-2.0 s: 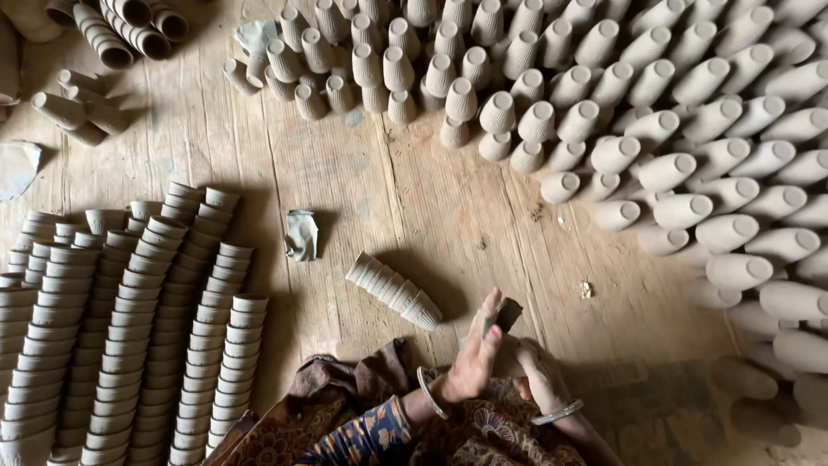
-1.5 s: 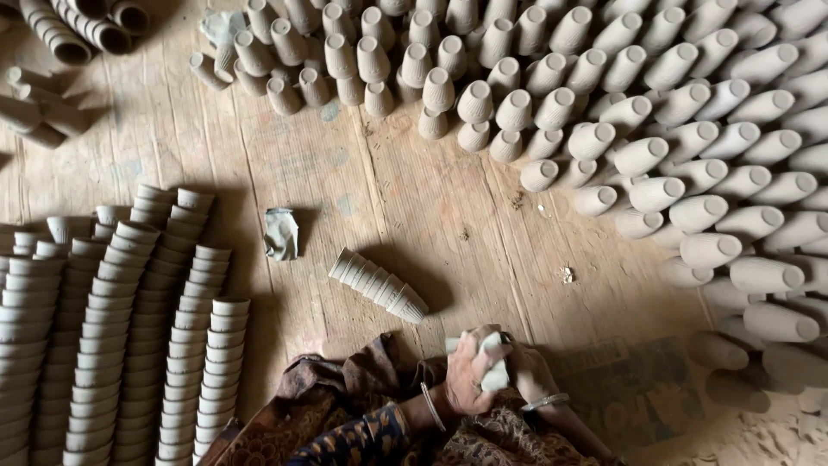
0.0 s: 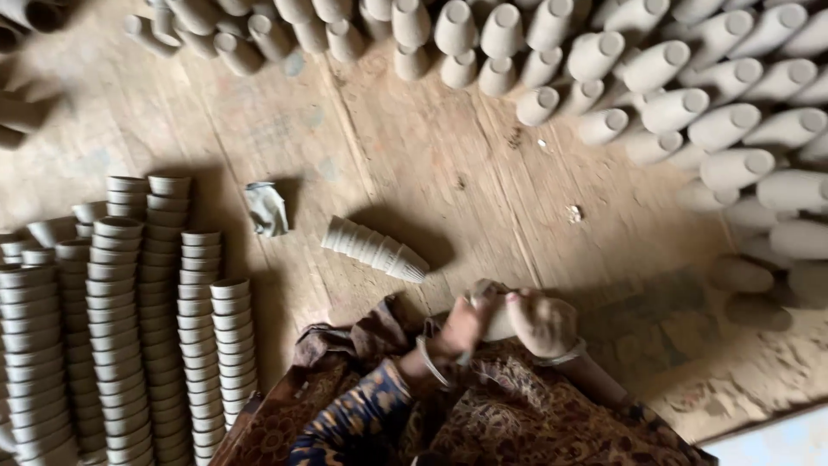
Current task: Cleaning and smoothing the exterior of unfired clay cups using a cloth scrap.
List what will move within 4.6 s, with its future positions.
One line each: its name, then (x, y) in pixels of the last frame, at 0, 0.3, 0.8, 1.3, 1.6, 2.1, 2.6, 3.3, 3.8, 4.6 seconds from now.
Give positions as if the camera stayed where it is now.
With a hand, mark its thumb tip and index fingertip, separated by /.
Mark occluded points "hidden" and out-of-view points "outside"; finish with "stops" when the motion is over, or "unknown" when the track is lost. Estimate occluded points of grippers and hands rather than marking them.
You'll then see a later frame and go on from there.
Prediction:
ribbed clay cup: (502, 320) (509, 315) (492, 340) (504, 274) (496, 285) (350, 196) (301, 230) (358, 221) hidden hidden
pale grey cloth scrap: (486, 293) (491, 306) (464, 340) (461, 213) stops
short stack of nested clay cups: (375, 250) (375, 250) (375, 250) (375, 250) (375, 250) (375, 250) (375, 250) (393, 239) (434, 265) (478, 284)
left hand: (499, 303)/(504, 299) (492, 294)/(496, 278) (482, 285)/(503, 284) (468, 302)/(455, 234) (507, 320)/(476, 245) (355, 211)/(347, 177) (295, 230)/(307, 239) (357, 217)/(365, 226) (450, 296)/(438, 265) (477, 305)/(460, 261)
right hand: (518, 296)/(520, 289) (511, 306)/(513, 304) (498, 329)/(507, 309) (513, 308)/(529, 248) (491, 308)/(513, 256) (500, 298)/(503, 264) (501, 289)/(493, 255) (431, 266)/(432, 233) (419, 281)/(407, 254) (458, 311)/(450, 261)

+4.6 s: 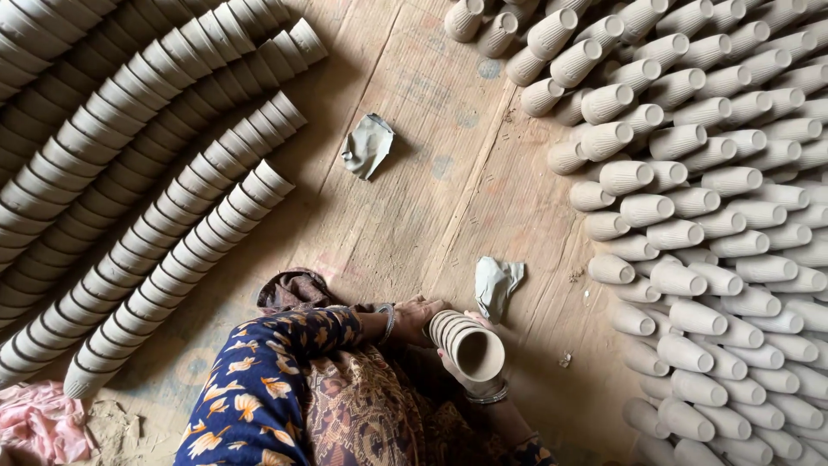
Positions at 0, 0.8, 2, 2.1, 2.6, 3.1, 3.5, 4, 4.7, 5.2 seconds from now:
short stack of nested clay cups: (466, 344) (390, 287) (77, 345) (55, 359) (11, 374) (3, 372) outside outside hidden hidden
left hand: (437, 350)/(453, 308) (360, 305)/(350, 255) (82, 392)/(10, 371) (54, 407)/outside (7, 427)/outside (2, 421)/outside (247, 345)/(242, 318) (276, 312)/(272, 284) (417, 303)/(437, 299) (445, 316)/(488, 315)
right hand: (440, 352)/(474, 316) (376, 315)/(420, 254) (164, 335)/(163, 291) (158, 345)/(151, 299) (133, 367)/(118, 315) (131, 351)/(106, 303) (270, 344)/(269, 329) (522, 322)/(531, 293) (454, 411)/(462, 401) (457, 440)/(462, 431)

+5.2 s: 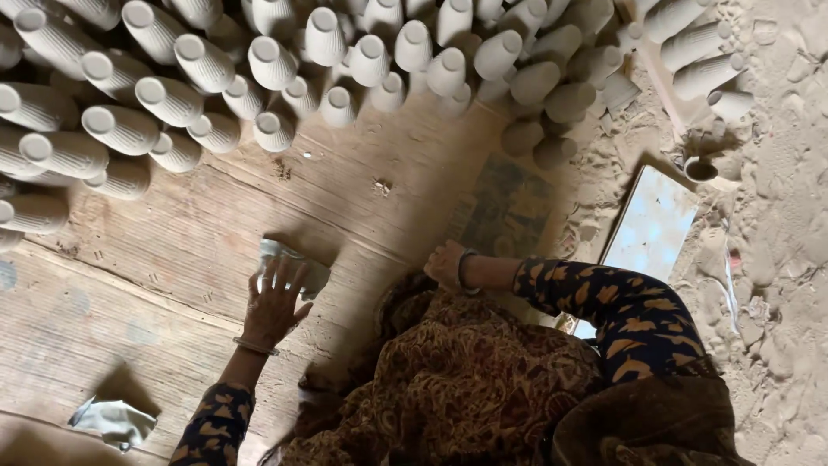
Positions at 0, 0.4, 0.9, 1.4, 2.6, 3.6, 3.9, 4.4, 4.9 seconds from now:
pale grey cloth scrap: (294, 267) (292, 266) (294, 275) (292, 273) outside (175, 336) (137, 308) (111, 300) (165, 330)
ribbed clay cup: (523, 137) (523, 137) (517, 149) (459, 211) (143, 208) (244, 258) (184, 261) (165, 259) (195, 241)
left hand: (309, 305)/(302, 265) (304, 297)/(300, 263) (299, 299)/(303, 268) (308, 297)/(303, 268) outside (258, 377)/(84, 310) (146, 326)/(117, 256) (21, 309)/(13, 199) (235, 331)/(164, 339)
right hand: (439, 280)/(435, 271) (478, 178)/(489, 144) (510, 170)/(522, 129) (453, 216)/(469, 210) (185, 145)/(127, 170) (158, 215)/(158, 225) (154, 240)/(163, 209) (152, 232)/(154, 199) (165, 218)/(152, 226)

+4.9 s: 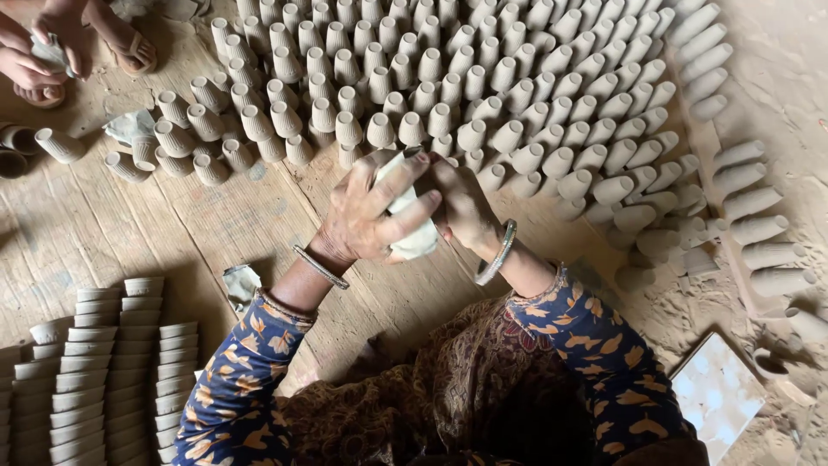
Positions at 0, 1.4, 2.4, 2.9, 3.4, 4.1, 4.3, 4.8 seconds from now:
pale grey cloth scrap: (408, 214) (407, 202) (415, 210) (431, 201) (429, 208) (410, 193) (415, 218) (433, 205)
ribbed clay cup: (430, 194) (436, 193) (428, 184) (448, 197) (446, 198) (434, 190) (425, 184) (446, 194)
left hand: (437, 234)/(436, 194) (419, 208)/(420, 154) (398, 154)/(405, 129) (436, 209)/(430, 147) (430, 227)/(439, 161) (415, 187)/(419, 146) (397, 152)/(430, 163) (441, 216)/(435, 150)
right hand: (427, 175)/(409, 181) (452, 156)/(434, 168) (445, 162)/(450, 180) (449, 154)/(439, 195) (448, 157)/(432, 191) (448, 159)/(445, 181) (430, 178)/(450, 182) (450, 149)/(429, 182)

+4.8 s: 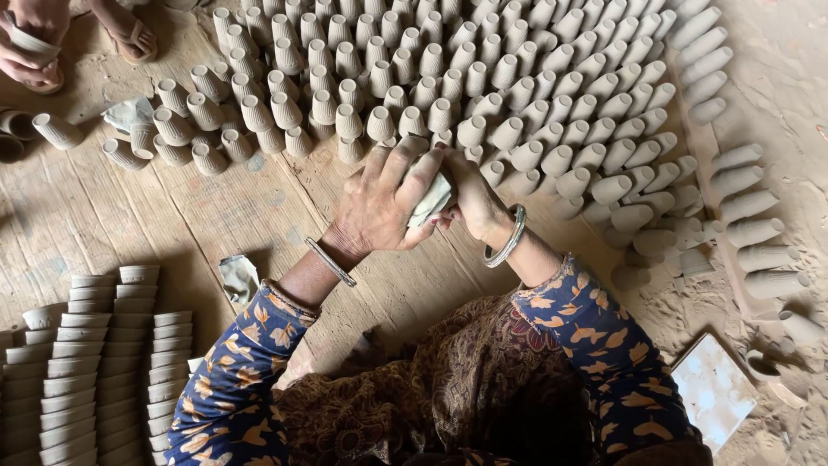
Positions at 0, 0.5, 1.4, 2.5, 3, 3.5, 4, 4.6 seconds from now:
pale grey cloth scrap: (431, 199) (412, 192) (434, 194) (438, 193) (409, 178) (418, 194) (413, 193) (434, 185)
ribbed clay cup: (442, 189) (428, 179) (447, 186) (450, 185) (435, 184) (435, 173) (436, 183) (447, 178)
left hand: (438, 211)/(433, 143) (402, 165)/(411, 134) (442, 208)/(441, 139) (442, 195)/(431, 128) (420, 189)/(420, 144) (409, 153)/(420, 139) (427, 203)/(421, 147) (436, 186)/(427, 123)
right hand: (447, 144)/(426, 176) (446, 151)/(442, 167) (458, 141)/(432, 176) (458, 139)/(435, 164) (458, 146)/(447, 172) (457, 150)/(449, 165) (452, 141)/(439, 168) (454, 140)/(435, 168)

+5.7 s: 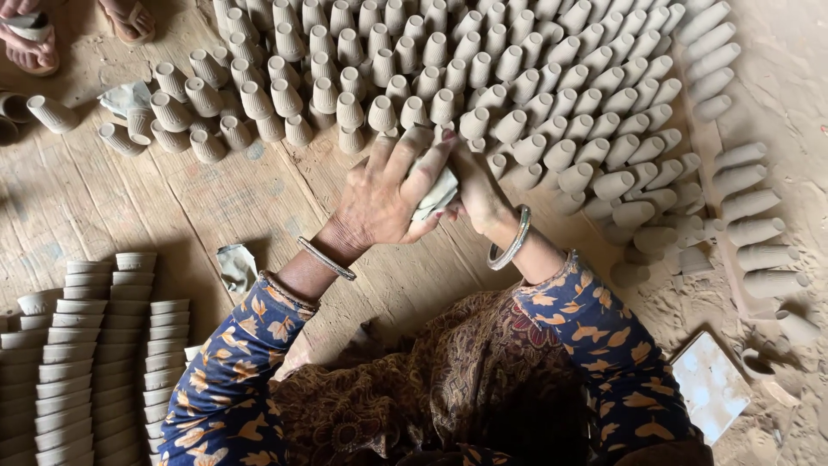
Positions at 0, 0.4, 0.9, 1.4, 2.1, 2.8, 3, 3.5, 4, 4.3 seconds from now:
pale grey cloth scrap: (436, 193) (421, 193) (416, 203) (399, 206) (425, 201) (403, 215) (416, 209) (461, 255) (389, 223) (349, 187)
ribbed clay cup: (449, 181) (440, 182) (425, 170) (420, 173) (436, 219) (422, 192) (435, 203) (475, 239) (414, 239) (380, 261)
left hand: (440, 205)/(437, 135) (427, 210)/(430, 141) (394, 141)/(416, 132) (395, 138)/(423, 157) (434, 205)/(436, 169) (412, 155)/(406, 122) (434, 181)/(436, 140) (474, 292)/(508, 245) (405, 159)/(414, 137) (340, 122)/(357, 117)
right hand: (454, 130)/(435, 170) (449, 134)/(437, 178) (437, 151)/(453, 169) (420, 172)/(430, 155) (427, 260)/(405, 216) (414, 205)/(428, 167) (408, 230)/(417, 192) (429, 264)/(415, 241) (412, 257)/(416, 247) (401, 280)/(387, 236)

